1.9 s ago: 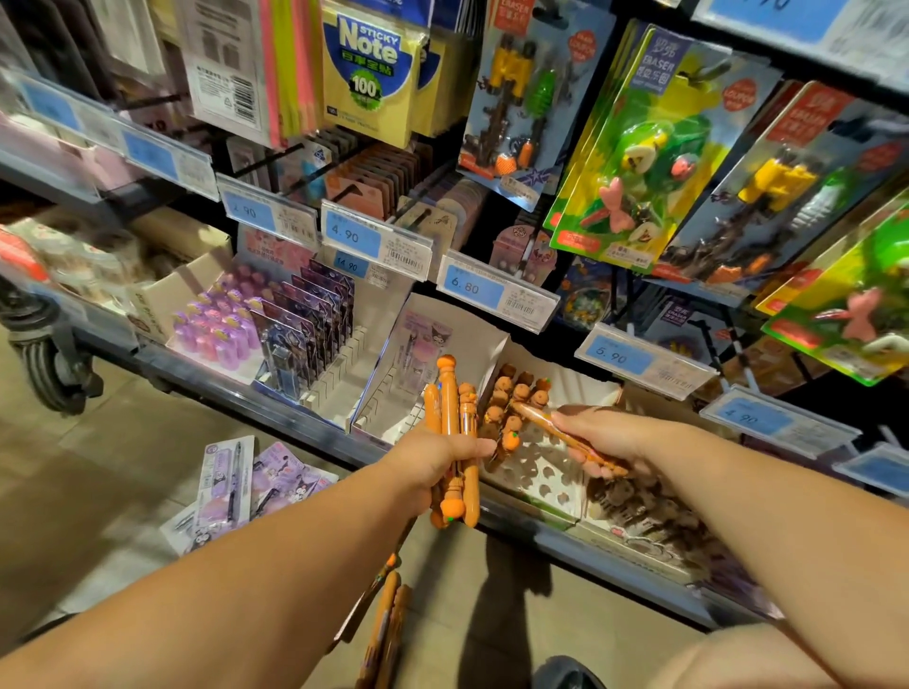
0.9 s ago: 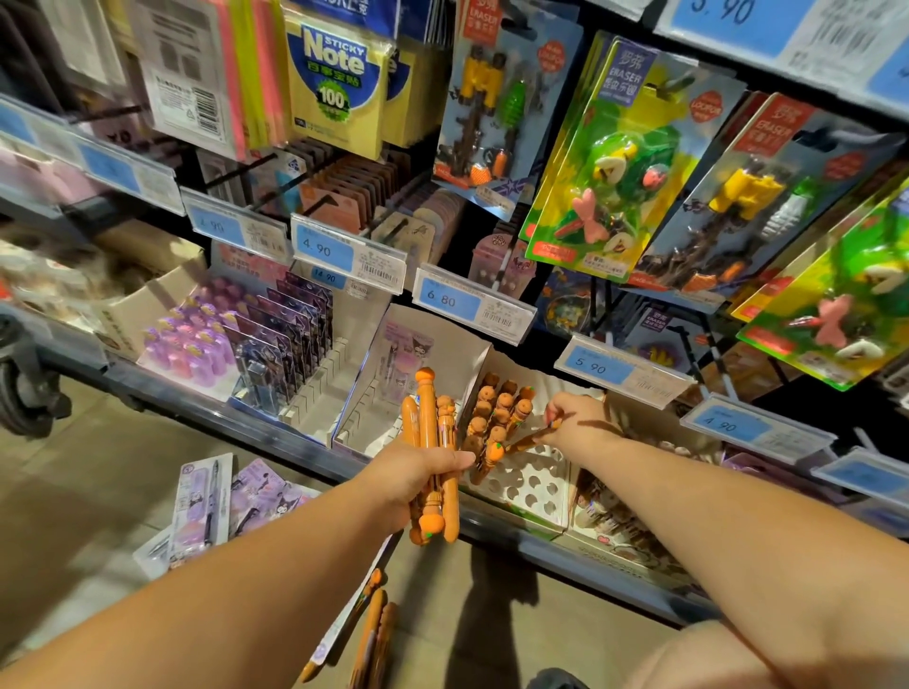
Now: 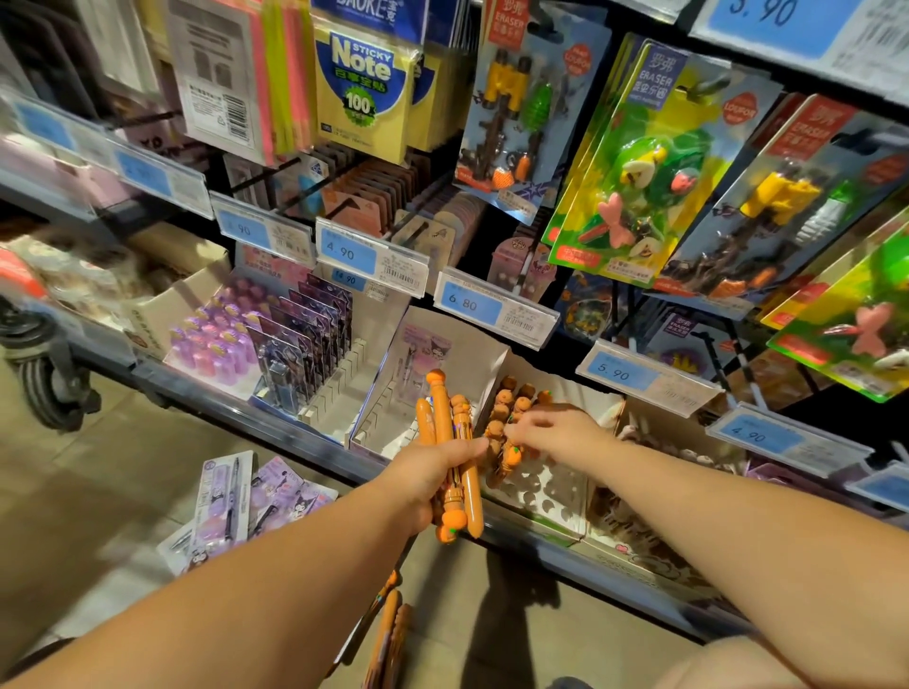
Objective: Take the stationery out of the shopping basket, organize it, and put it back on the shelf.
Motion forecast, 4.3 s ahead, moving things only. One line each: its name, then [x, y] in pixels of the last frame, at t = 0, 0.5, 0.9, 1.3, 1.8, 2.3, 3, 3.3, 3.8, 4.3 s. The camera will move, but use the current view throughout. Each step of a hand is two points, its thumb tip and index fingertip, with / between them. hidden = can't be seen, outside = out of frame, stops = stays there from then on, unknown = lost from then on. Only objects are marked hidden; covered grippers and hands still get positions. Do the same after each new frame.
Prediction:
orange capybara pen: [469, 466] [479, 462] [529, 461] [548, 434] [536, 424] [537, 426] hidden hidden hidden hidden
orange pen with fruit topper: [443, 429] [445, 426] [454, 435] [460, 440] [465, 445] [465, 445] [503, 452] [542, 439] [530, 465] hidden
orange pen with fruit topper: [447, 486] [446, 486] [451, 495] [454, 496] [452, 500] [449, 502] [463, 501] [451, 493] [459, 492] [480, 469]
orange pen with fruit topper: [432, 466] [433, 466] [437, 472] [441, 476] [443, 475] [442, 477] [454, 490] [437, 490] [443, 485] [449, 468]
left hand: [489, 446]/[484, 451] [494, 437]/[489, 451] [489, 463]/[485, 457] [491, 471]/[487, 465] [492, 478]/[495, 468] [494, 481]/[494, 474] [506, 497]/[511, 497] [494, 485]/[482, 492] [477, 438]/[488, 470] [473, 427]/[483, 442]
right hand: [501, 429]/[511, 441] [470, 466]/[477, 435] [523, 460]/[512, 394] [552, 422]/[553, 379] [536, 428]/[542, 406] [535, 430]/[540, 410] [514, 404]/[514, 401] [560, 401]/[558, 408] [524, 466]/[533, 447] [479, 472]/[496, 477]

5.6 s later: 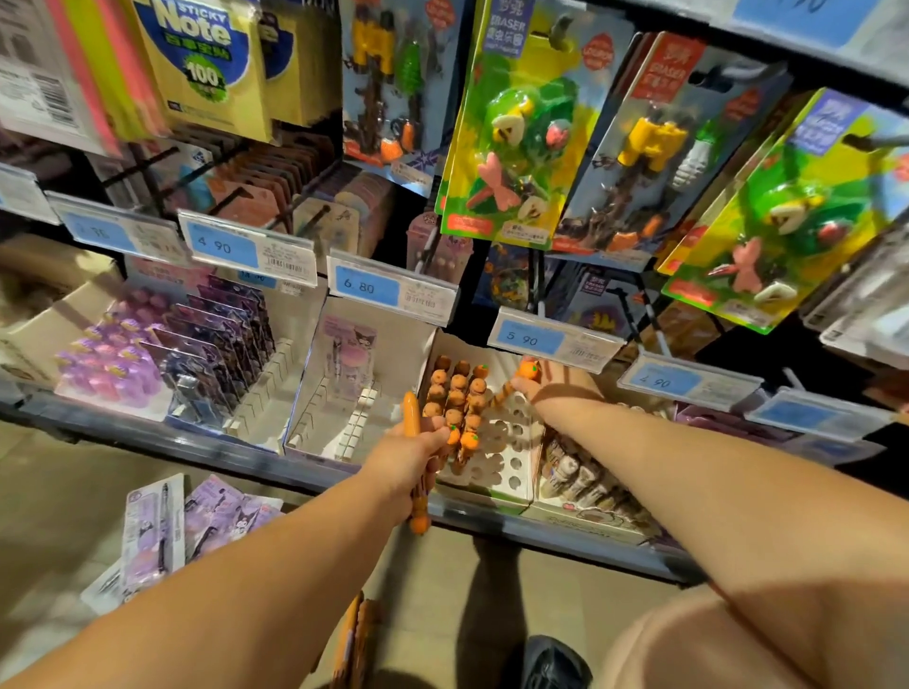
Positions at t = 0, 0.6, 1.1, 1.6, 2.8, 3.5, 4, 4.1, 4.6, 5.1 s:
orange pen with fruit topper: [415, 463] [408, 456] [405, 456] [408, 452] [516, 409] [518, 410] [507, 401] [504, 399] [494, 391] hidden
left hand: [446, 430]/[451, 422] [440, 426]/[442, 415] [436, 427]/[440, 416] [436, 407]/[441, 419] [478, 413]/[457, 405] [463, 423]/[462, 413] [462, 424]/[458, 415] [459, 422]/[456, 416] [395, 425]/[394, 422] [307, 574]/[328, 565]

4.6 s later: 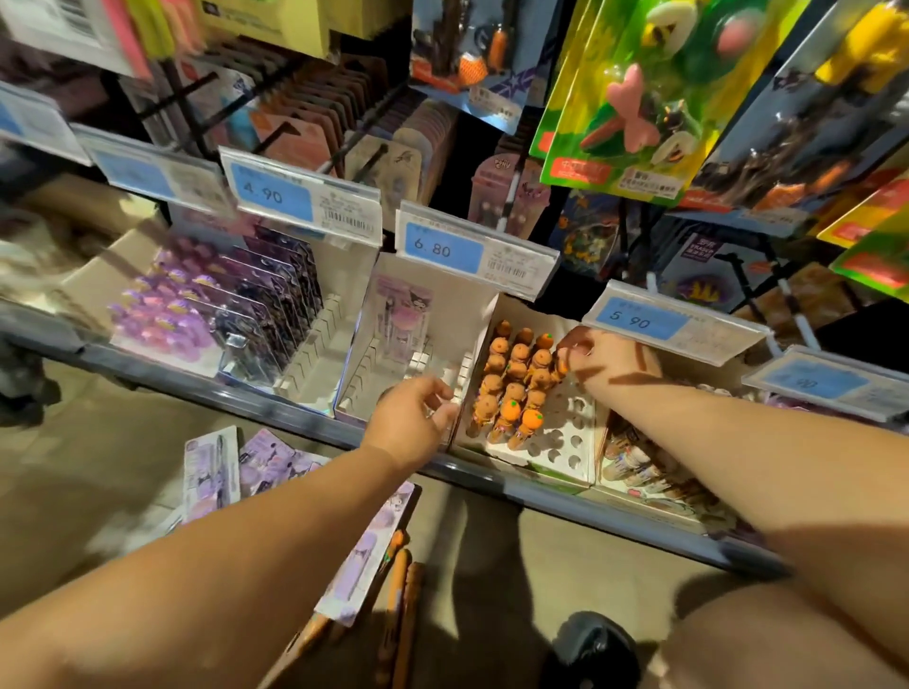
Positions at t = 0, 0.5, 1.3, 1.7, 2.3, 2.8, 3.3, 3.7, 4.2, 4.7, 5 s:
orange pen with fruit topper: hidden [391, 615] [391, 615] [353, 584] [363, 585] [386, 583] [389, 562] [375, 513] [321, 421] [377, 404] [439, 448]
orange capybara pen: hidden [397, 624] [398, 621] [370, 602] [378, 578] [385, 583] [382, 567] [344, 520] [270, 428] [266, 396] [356, 446]
orange capybara pen: hidden hidden hidden [359, 608] [361, 609] [356, 607] [351, 606] [323, 562] [230, 494] [246, 466] [337, 495]
orange pen with fruit topper: hidden hidden hidden [326, 589] [337, 593] [364, 590] [359, 559] [335, 505] [255, 421] [231, 381] [320, 428]
bunch of purple pen blister packs: [277, 497] [277, 497] [243, 505] [211, 515] [211, 519] [222, 516] [249, 534] stops
left hand: [453, 400]/[452, 396] [359, 541]/[379, 531] [312, 562]/[381, 540] [280, 567]/[327, 524] [265, 579]/[326, 548] [299, 591]/[343, 547] [354, 570]/[370, 538] [357, 536]/[342, 545] [316, 462]/[294, 482] [333, 396]/[306, 465] [388, 431]/[388, 469]
right hand: [568, 343]/[569, 353] [476, 551]/[495, 547] [387, 622]/[402, 604] [344, 580]/[378, 577] [329, 573]/[411, 537] [354, 594]/[413, 539] [345, 530]/[377, 532] [342, 480]/[356, 475] [272, 376]/[283, 400] [303, 332]/[322, 376] [390, 389]/[411, 356]

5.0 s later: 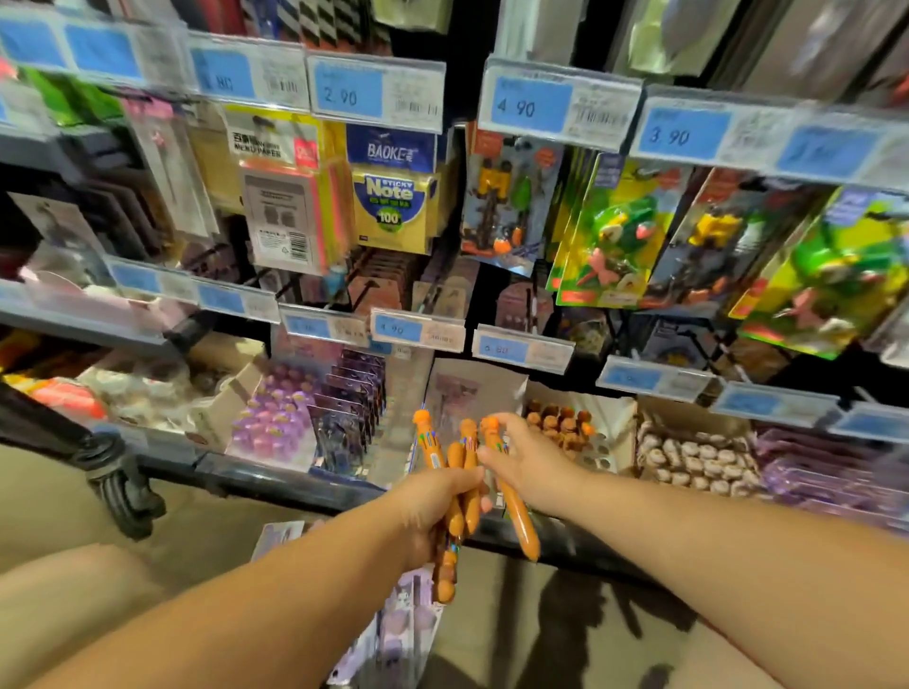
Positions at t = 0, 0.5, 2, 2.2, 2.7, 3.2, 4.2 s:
orange pen with fruit topper: [511, 490] [609, 475] [591, 438] hidden hidden hidden hidden
orange capybara pen: [470, 476] [513, 476] [559, 480] [561, 479] [617, 452] [592, 458] hidden
orange capybara pen: [452, 523] [488, 520] [535, 519] [538, 528] [515, 537] [516, 533] [537, 505]
orange pen with fruit topper: [438, 473] [481, 470] [526, 482] [532, 485] [512, 490] [511, 486] [509, 467]
left hand: [479, 475]/[486, 497] [520, 479]/[527, 495] [566, 487]/[570, 500] [573, 491]/[578, 504] [555, 504]/[545, 513] [554, 497]/[541, 511] [549, 471]/[546, 487]
right hand: [476, 445]/[482, 424] [609, 436]/[619, 439] [574, 421]/[578, 433] [556, 436]/[552, 442] [625, 426]/[631, 428] [593, 446]/[603, 435] [538, 444]/[534, 456]

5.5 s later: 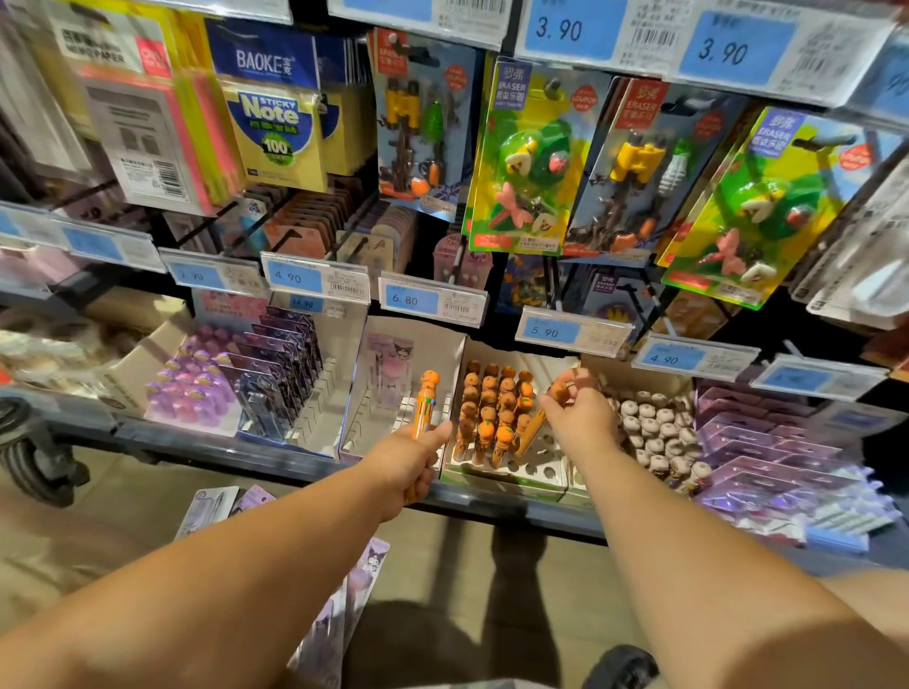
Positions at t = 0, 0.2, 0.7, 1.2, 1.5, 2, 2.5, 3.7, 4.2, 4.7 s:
orange capybara pen: [544, 412] [534, 435] [524, 439] hidden hidden hidden hidden hidden hidden hidden
orange pen with fruit topper: [420, 430] [424, 431] [433, 431] [464, 446] [512, 431] [565, 396] [560, 388] hidden [521, 387] hidden
left hand: [449, 424]/[441, 439] [437, 406]/[447, 434] [435, 406]/[451, 438] [465, 426]/[483, 448] [489, 442]/[498, 459] [517, 418]/[501, 388] [537, 421]/[510, 378] [533, 424]/[509, 376] [484, 411]/[469, 373] [263, 476]/[277, 468]
right hand: [542, 393]/[555, 396] [529, 409]/[544, 402] [524, 428]/[535, 421] [481, 388]/[482, 385] [529, 392]/[531, 388] [588, 364]/[594, 378] [569, 376]/[575, 384] unknown

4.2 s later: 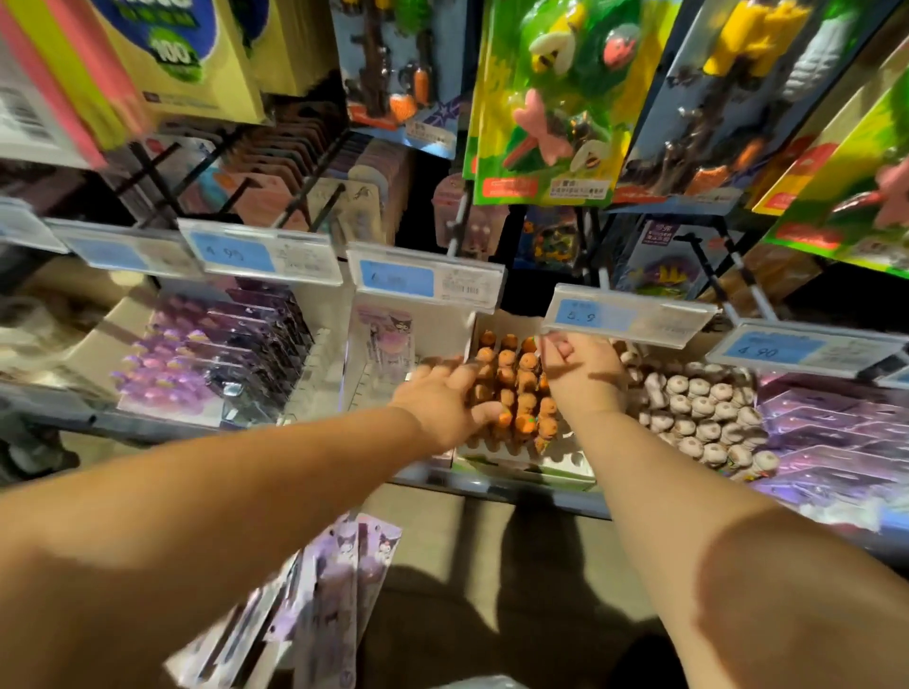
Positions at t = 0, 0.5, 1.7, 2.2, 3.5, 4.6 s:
bunch of purple pen blister packs: [298, 604] [298, 604] [302, 582] [291, 578] [268, 572] outside
left hand: [501, 401]/[483, 350] [237, 495]/[265, 467] [219, 594]/[253, 534] [201, 549]/[213, 521] [198, 557]/[205, 540] outside
right hand: [543, 335]/[546, 347] [334, 489]/[351, 502] [318, 595]/[339, 592] [269, 576]/[275, 577] [195, 561]/[226, 538] outside

